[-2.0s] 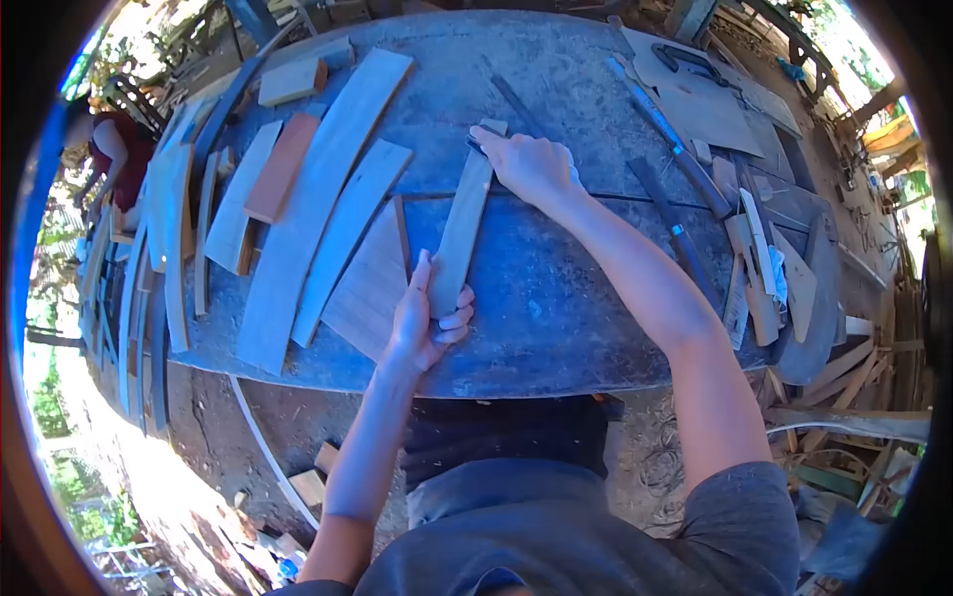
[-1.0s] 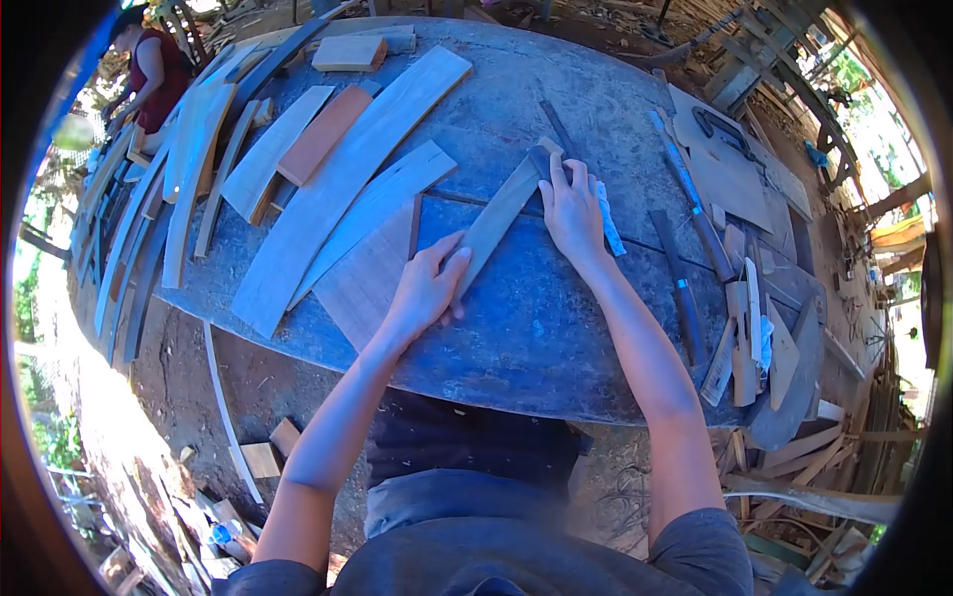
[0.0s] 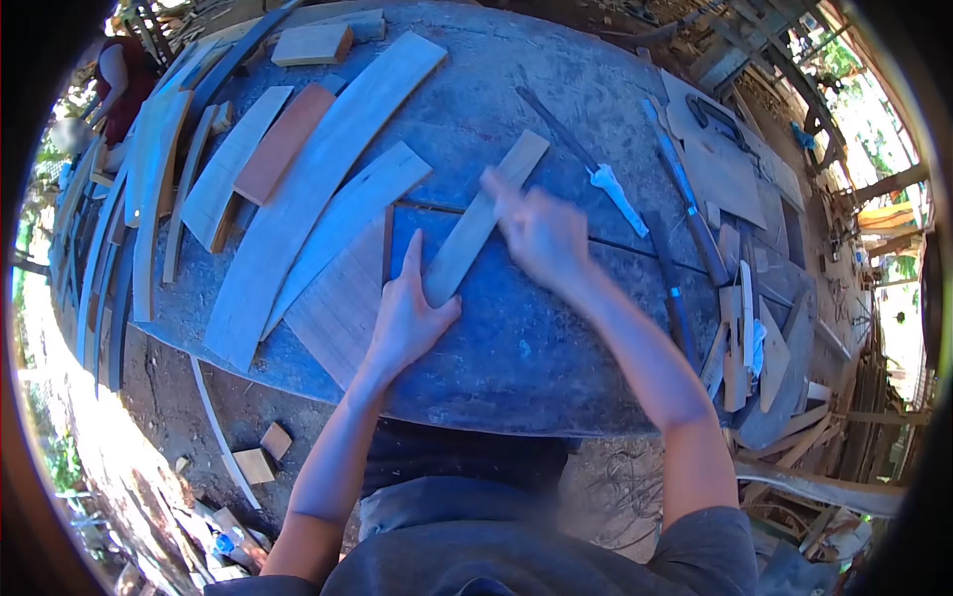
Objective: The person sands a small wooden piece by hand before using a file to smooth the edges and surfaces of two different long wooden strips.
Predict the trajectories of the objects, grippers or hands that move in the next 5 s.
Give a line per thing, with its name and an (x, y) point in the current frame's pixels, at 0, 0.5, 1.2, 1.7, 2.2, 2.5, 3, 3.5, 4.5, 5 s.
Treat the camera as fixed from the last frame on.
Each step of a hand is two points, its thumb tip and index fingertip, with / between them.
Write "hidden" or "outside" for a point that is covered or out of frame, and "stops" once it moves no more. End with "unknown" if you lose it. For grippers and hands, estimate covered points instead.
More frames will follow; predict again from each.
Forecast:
dark sanding block: (500, 188) (542, 145) (476, 233) (540, 168) (470, 248) (548, 144) (521, 157) (526, 178) (445, 239) (485, 219)
left hand: (458, 297)/(412, 227) (456, 301)/(410, 233) (454, 300)/(408, 225) (456, 300)/(407, 227) (454, 301)/(410, 228) (447, 297)/(431, 231) (442, 293)/(432, 270) stops
right hand: (501, 209)/(492, 174) (526, 162)/(520, 140) (486, 255)/(474, 217) (540, 188)/(538, 153) (483, 261)/(476, 225) (549, 155)/(548, 125) (520, 172)/(516, 138) (512, 210)/(505, 178) (462, 266)/(450, 226) (494, 244)/(482, 207)

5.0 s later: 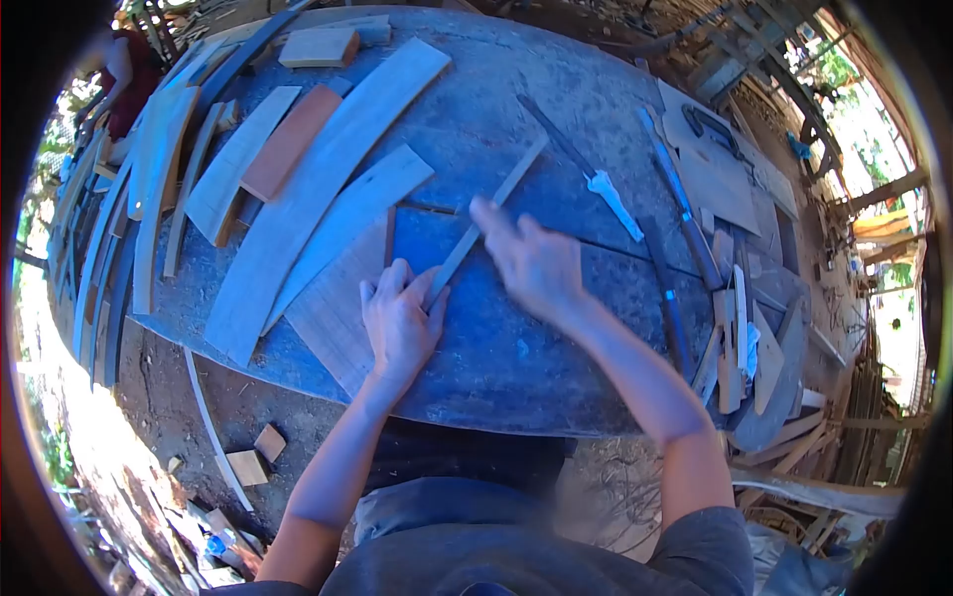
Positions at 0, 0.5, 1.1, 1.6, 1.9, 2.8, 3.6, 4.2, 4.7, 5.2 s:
dark sanding block: (485, 221) (516, 178) (479, 244) (456, 278) (548, 182) (522, 187) (510, 192) (543, 176) (525, 184) (564, 157)
left hand: (443, 290)/(439, 272) (445, 291)/(439, 270) (437, 293)/(435, 271) (441, 301)/(432, 276) (461, 302)/(435, 254) (452, 296)/(430, 264) (449, 291)/(436, 271) (446, 290)/(433, 277) (446, 290)/(436, 273) (454, 288)/(426, 257)
right hand: (495, 245)/(483, 209) (519, 193)/(510, 163) (485, 257)/(489, 249) (469, 301)/(450, 264) (546, 190)/(547, 160) (530, 209)/(517, 179) (511, 215)/(507, 177) (526, 208)/(526, 172) (520, 206)/(517, 169) (551, 161)/(553, 133)

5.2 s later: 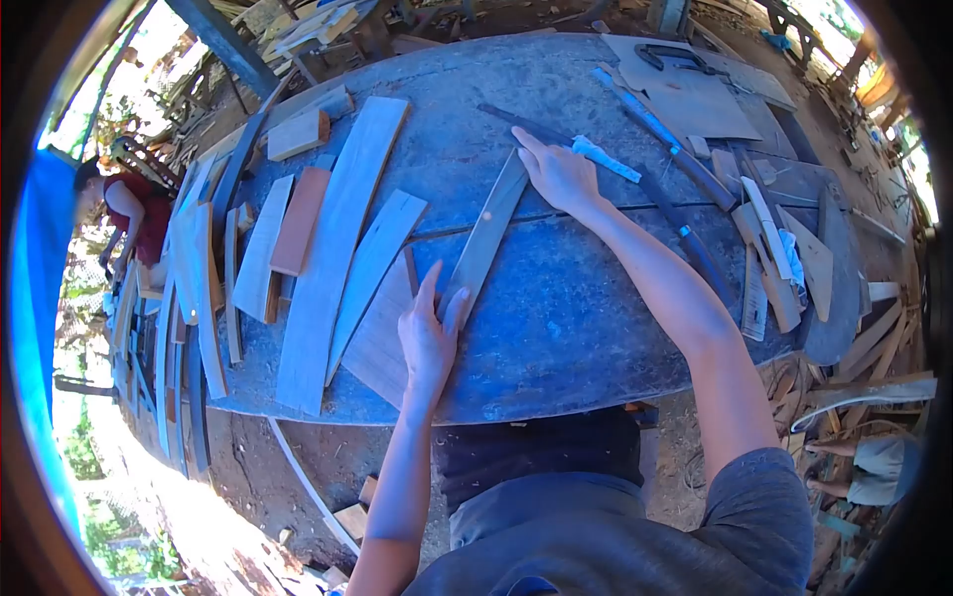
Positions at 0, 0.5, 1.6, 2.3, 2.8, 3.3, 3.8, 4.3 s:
narrow wooden strip: (488, 231) (494, 231) (482, 233) (478, 227) (484, 222) (485, 224) (491, 225) (461, 262)
dark sanding block: (532, 145) (478, 279) (526, 144) (493, 195) (470, 242) (478, 248) (561, 122) (548, 265)
left hand: (471, 295)/(442, 277) (477, 314)/(448, 289) (466, 301)/(451, 291) (461, 302)/(453, 298) (460, 299)/(451, 297) (460, 300)/(450, 293) (460, 303)/(450, 294) (387, 247)/(379, 228)
right hand: (522, 153)/(513, 128) (498, 282)/(474, 258) (523, 157)/(512, 129) (500, 216)/(486, 181) (481, 259)/(467, 237) (483, 276)/(464, 245) (550, 135)/(552, 112) (548, 273)/(553, 259)

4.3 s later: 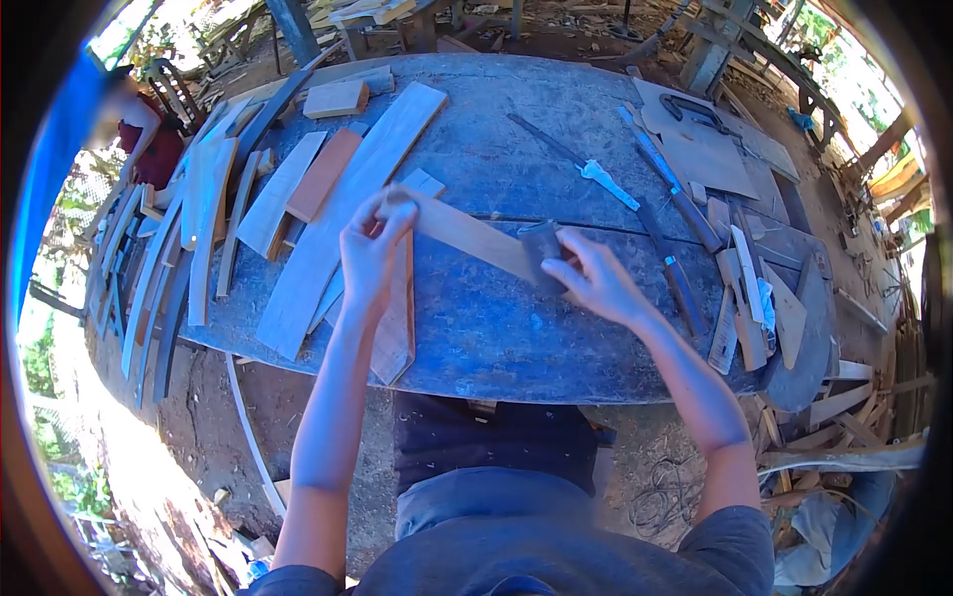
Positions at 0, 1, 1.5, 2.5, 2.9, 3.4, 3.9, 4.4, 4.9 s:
narrow wooden strip: (471, 237) (491, 290) (509, 300) (497, 236) (483, 216) stops
dark sanding block: (545, 258) (537, 324) (544, 236) (549, 212) (524, 172) (495, 200) (478, 224) (501, 176) (524, 151)
left hand: (408, 207)/(404, 191) (498, 272)/(507, 270) (492, 280)/(540, 297) (472, 299)/(452, 261) (462, 277)/(453, 266) (459, 280)/(449, 267) (457, 283)/(448, 270) (459, 278)/(451, 256) (457, 277)/(449, 257)
right hand: (545, 263)/(550, 253) (544, 312)/(519, 296) (566, 239)/(542, 234) (540, 225)/(550, 186) (531, 185)/(528, 161) (491, 216)/(486, 191) (473, 238)/(467, 219) (493, 191)/(489, 171) (511, 155)/(511, 138)

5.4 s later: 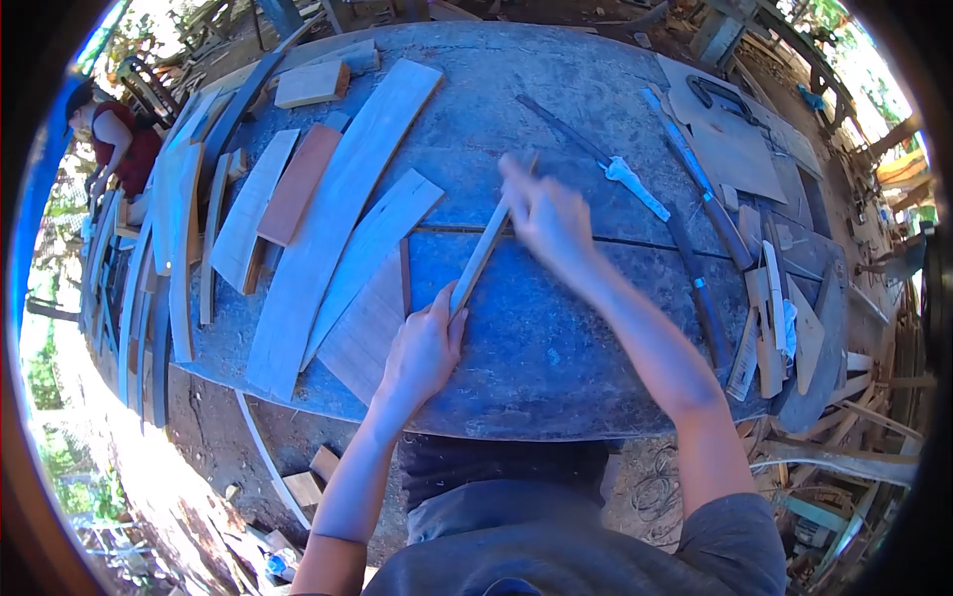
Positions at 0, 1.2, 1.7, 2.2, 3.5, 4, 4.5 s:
narrow wooden strip: (487, 240) (498, 250) (498, 254) (500, 250) (509, 247) stops
dark sanding block: (517, 174) (477, 303) (520, 216) (557, 163) (571, 161) (547, 183) (515, 236)
left hand: (461, 311)/(449, 284) (467, 341)/(456, 309) (467, 340)/(458, 306) (464, 335)/(455, 301) (474, 315)/(464, 299) (476, 315)/(470, 293) (473, 313)/(467, 292)
right hand: (505, 192)/(507, 165) (481, 325)/(466, 289) (518, 241)/(510, 205) (548, 178)/(548, 148) (560, 175)/(559, 151) (542, 203)/(540, 175) (507, 259)/(505, 217)

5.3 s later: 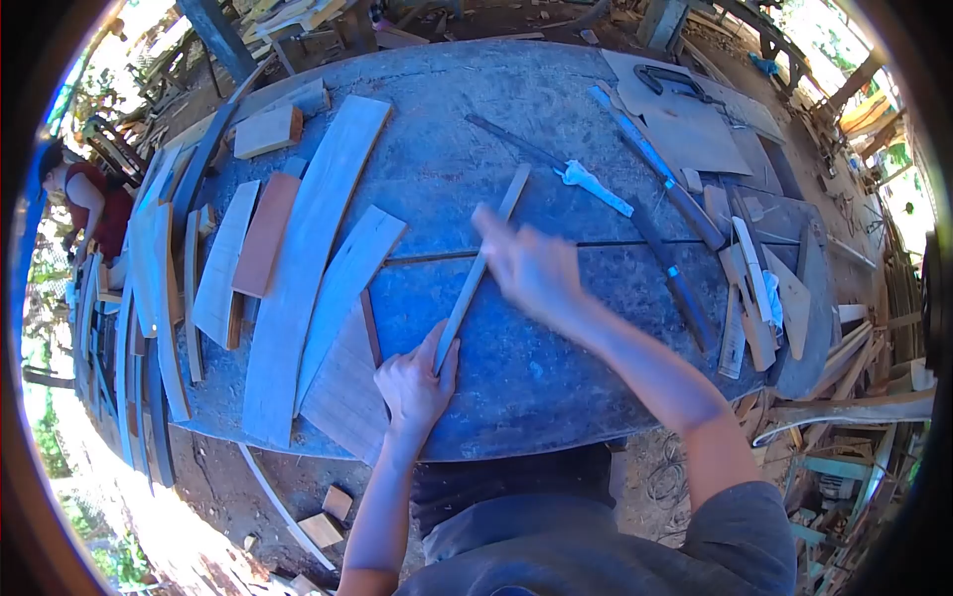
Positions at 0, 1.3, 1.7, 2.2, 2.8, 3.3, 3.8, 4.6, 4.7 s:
dark sanding block: (493, 226) (461, 301) (461, 282) (454, 308) (505, 185) (523, 161) (517, 173) (518, 162) (522, 156)
right hand: (489, 246)/(483, 212) (475, 292)/(461, 257) (476, 283)/(462, 248) (461, 311)/(445, 276) (497, 204)/(491, 176) (515, 177)/(512, 152) (509, 186)/(510, 160) (510, 172)/(506, 151) (513, 166)/(512, 147)

